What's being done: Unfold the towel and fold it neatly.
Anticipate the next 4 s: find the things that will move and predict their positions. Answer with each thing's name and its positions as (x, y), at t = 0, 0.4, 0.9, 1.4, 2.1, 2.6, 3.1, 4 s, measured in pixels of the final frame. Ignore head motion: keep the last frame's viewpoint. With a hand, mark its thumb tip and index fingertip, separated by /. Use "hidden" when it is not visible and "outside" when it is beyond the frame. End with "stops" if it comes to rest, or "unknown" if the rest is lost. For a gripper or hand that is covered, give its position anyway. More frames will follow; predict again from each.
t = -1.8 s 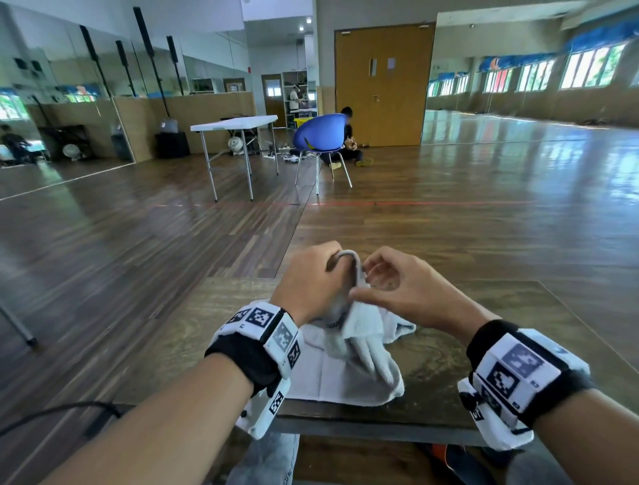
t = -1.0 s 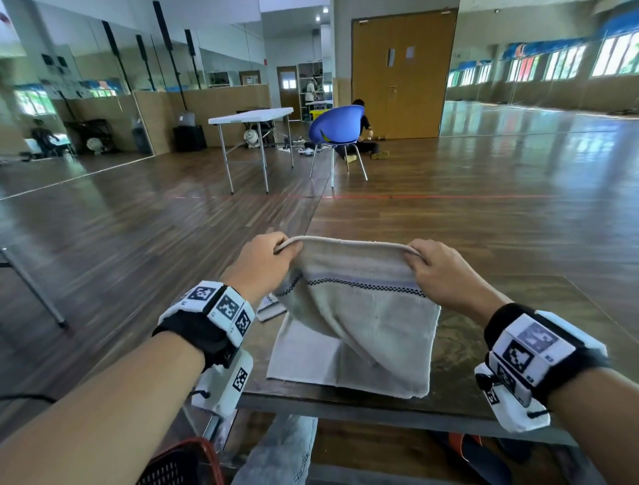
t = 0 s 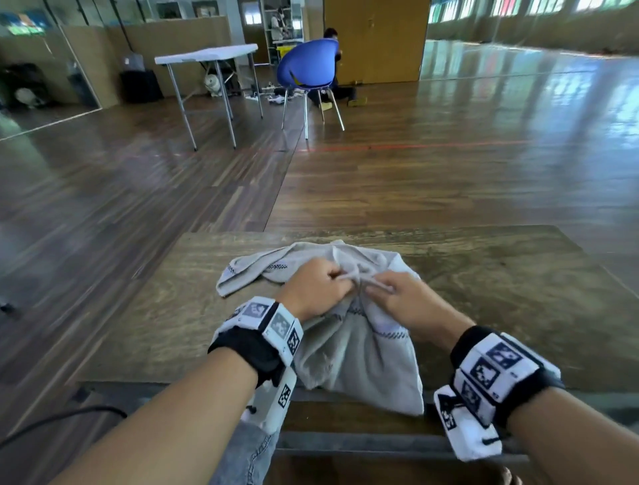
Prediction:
grey towel with checkered stripe: (357, 338) (473, 256) (500, 330) (503, 190) (477, 190) (459, 228) (462, 255) (517, 355)
left hand: (354, 282)/(341, 300) (464, 249)/(449, 265) (484, 322)/(455, 327) (471, 175)/(464, 183) (430, 161)/(436, 171) (403, 238)/(404, 250) (381, 277)/(381, 288) (414, 294)/(405, 310)
right hand: (364, 288)/(376, 307) (510, 240)/(500, 243) (526, 323)/(538, 340) (528, 177)/(513, 175) (550, 165)/(544, 177) (527, 231)/(516, 233) (534, 282)/(555, 298) (611, 306)/(615, 321)

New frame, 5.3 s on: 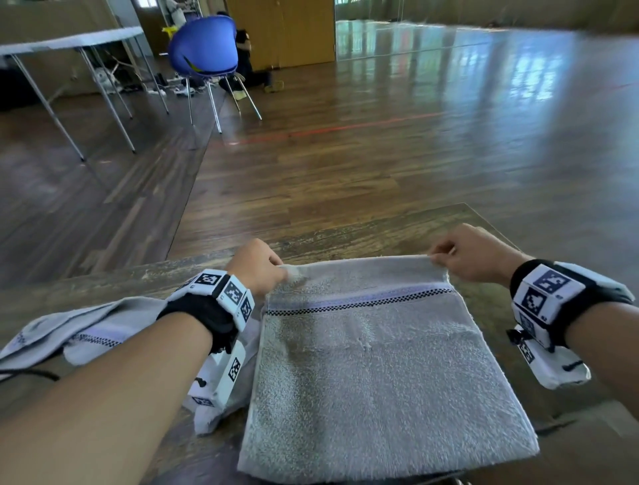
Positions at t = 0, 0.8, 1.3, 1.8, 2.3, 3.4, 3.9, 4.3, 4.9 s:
grey towel with checkered stripe: (374, 365) (392, 276) (414, 299) (393, 357) (383, 324) (388, 312) (388, 315) (383, 312) (384, 365)
left hand: (287, 274)/(283, 285) (237, 192)/(225, 164) (247, 306)/(255, 294) (269, 347)/(267, 347) (297, 290)/(289, 295) (294, 328)/(275, 347) (284, 326)/(269, 349) (346, 350)/(333, 340) (358, 342)/(349, 332)
right hand: (431, 257)/(443, 269) (535, 109)/(524, 106) (591, 275)/(575, 277) (510, 322)/(505, 329) (461, 285)/(465, 294) (498, 324)/(519, 340) (506, 326)/(531, 339) (433, 353)/(424, 335) (389, 348)/(383, 331)

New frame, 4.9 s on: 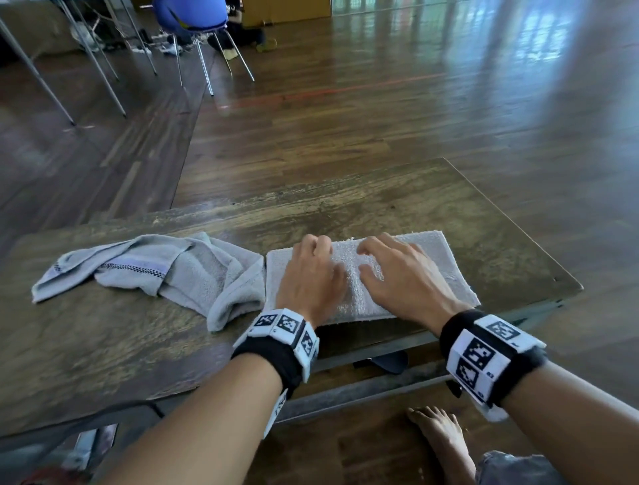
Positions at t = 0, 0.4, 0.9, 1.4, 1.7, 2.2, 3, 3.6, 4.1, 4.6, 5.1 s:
grey towel with checkered stripe: (359, 279) (361, 277) (358, 281) (358, 281) (356, 280) (352, 278) (349, 286) (348, 277) (352, 300) (348, 282) (345, 280)
left hand: (340, 263)/(333, 256) (345, 271)/(337, 243) (325, 270)/(316, 244) (313, 273)/(298, 245) (313, 275)/(292, 246) (315, 278)/(281, 257) (280, 351)/(313, 304) (312, 356)/(319, 297) (313, 294)/(310, 317) (298, 256)/(299, 278) (304, 253)/(298, 281)
right hand: (363, 265)/(360, 254) (351, 275)/(344, 245) (373, 272)/(379, 239) (391, 270)/(421, 234) (390, 270)/(429, 231) (351, 292)/(361, 272) (418, 334)/(371, 298) (380, 320)/(366, 302) (378, 282)/(374, 291) (365, 248)/(384, 269) (368, 244)/(387, 244)

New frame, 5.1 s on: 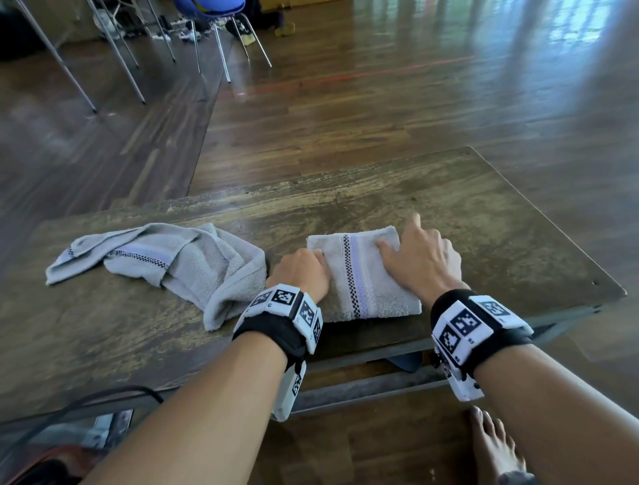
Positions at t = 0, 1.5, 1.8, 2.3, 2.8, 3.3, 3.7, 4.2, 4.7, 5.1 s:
grey towel with checkered stripe: (359, 275) (359, 276) (361, 276) (364, 274) (366, 280) (366, 277) (368, 281) (369, 280) (363, 288) (368, 291)
left hand: (318, 245)/(311, 274) (408, 285)/(390, 294) (421, 284)/(410, 293) (401, 276)/(407, 281) (368, 284)/(361, 242) (360, 266)/(353, 235) (357, 265)/(340, 234) (356, 264)/(333, 233) (349, 267)/(316, 266) (348, 251)/(332, 249)
right hand: (385, 238)/(406, 238) (427, 287)/(410, 272) (430, 295)/(409, 279) (414, 283)/(399, 263) (369, 266)/(380, 229) (372, 266)/(384, 236) (379, 273)/(399, 239) (383, 273)/(411, 239) (388, 272)/(415, 240) (406, 250)/(430, 230)

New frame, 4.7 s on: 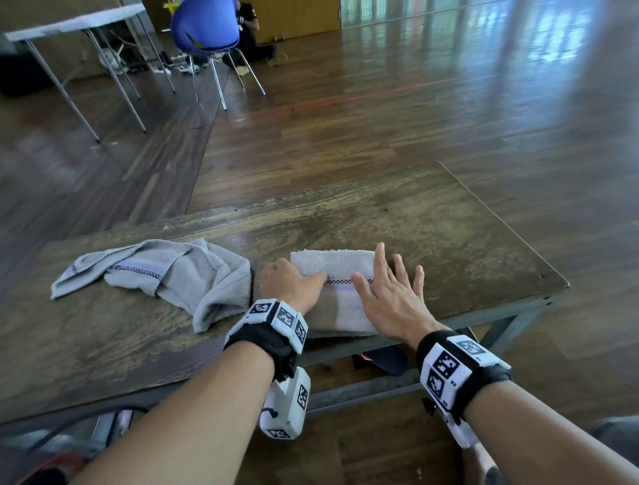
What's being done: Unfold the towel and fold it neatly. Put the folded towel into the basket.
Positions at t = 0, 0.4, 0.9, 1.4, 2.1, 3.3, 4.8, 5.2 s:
grey towel with checkered stripe: (337, 290) (337, 292) (198, 283) outside outside outside outside hidden
grey towel with checkered stripe: (168, 274) (168, 274) (168, 274) (168, 274) (168, 274) (168, 274) (168, 274) (158, 264)
left hand: (324, 271)/(296, 273) (318, 256)/(306, 255) (173, 227)/(162, 223) outside outside outside (50, 330)/(59, 335) (147, 297)/(155, 275)
right hand: (357, 274)/(382, 245) (367, 253)/(393, 235) (245, 248)/(279, 219) outside outside outside (82, 316)/(103, 328) (185, 288)/(198, 283)

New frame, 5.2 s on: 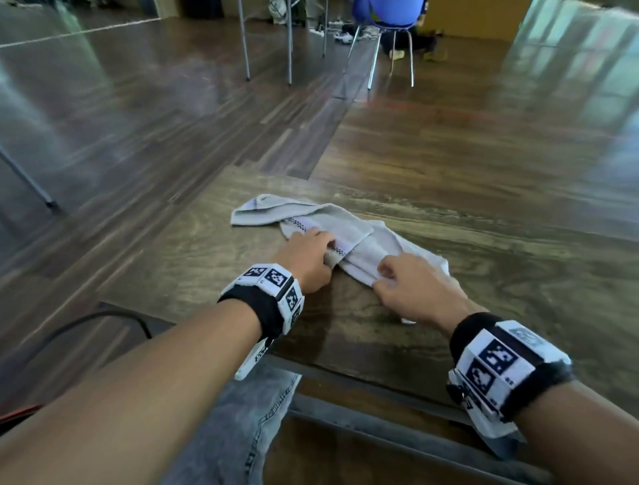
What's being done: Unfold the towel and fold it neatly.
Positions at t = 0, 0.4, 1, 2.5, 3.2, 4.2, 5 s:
grey towel with checkered stripe: (349, 238) (404, 260) (445, 282) (505, 332) (486, 144) (458, 215) (563, 344)
left hand: (325, 266)/(334, 245) (343, 271)/(331, 256) (403, 265)/(399, 256) (447, 279)/(412, 283) (440, 129)/(430, 149) (385, 226)/(367, 237) (396, 254)/(357, 268)
right hand: (377, 279)/(382, 276) (434, 277)/(443, 259) (466, 258)/(487, 260) (528, 305)/(566, 331) (572, 121)/(546, 132) (532, 245)/(515, 248) outside

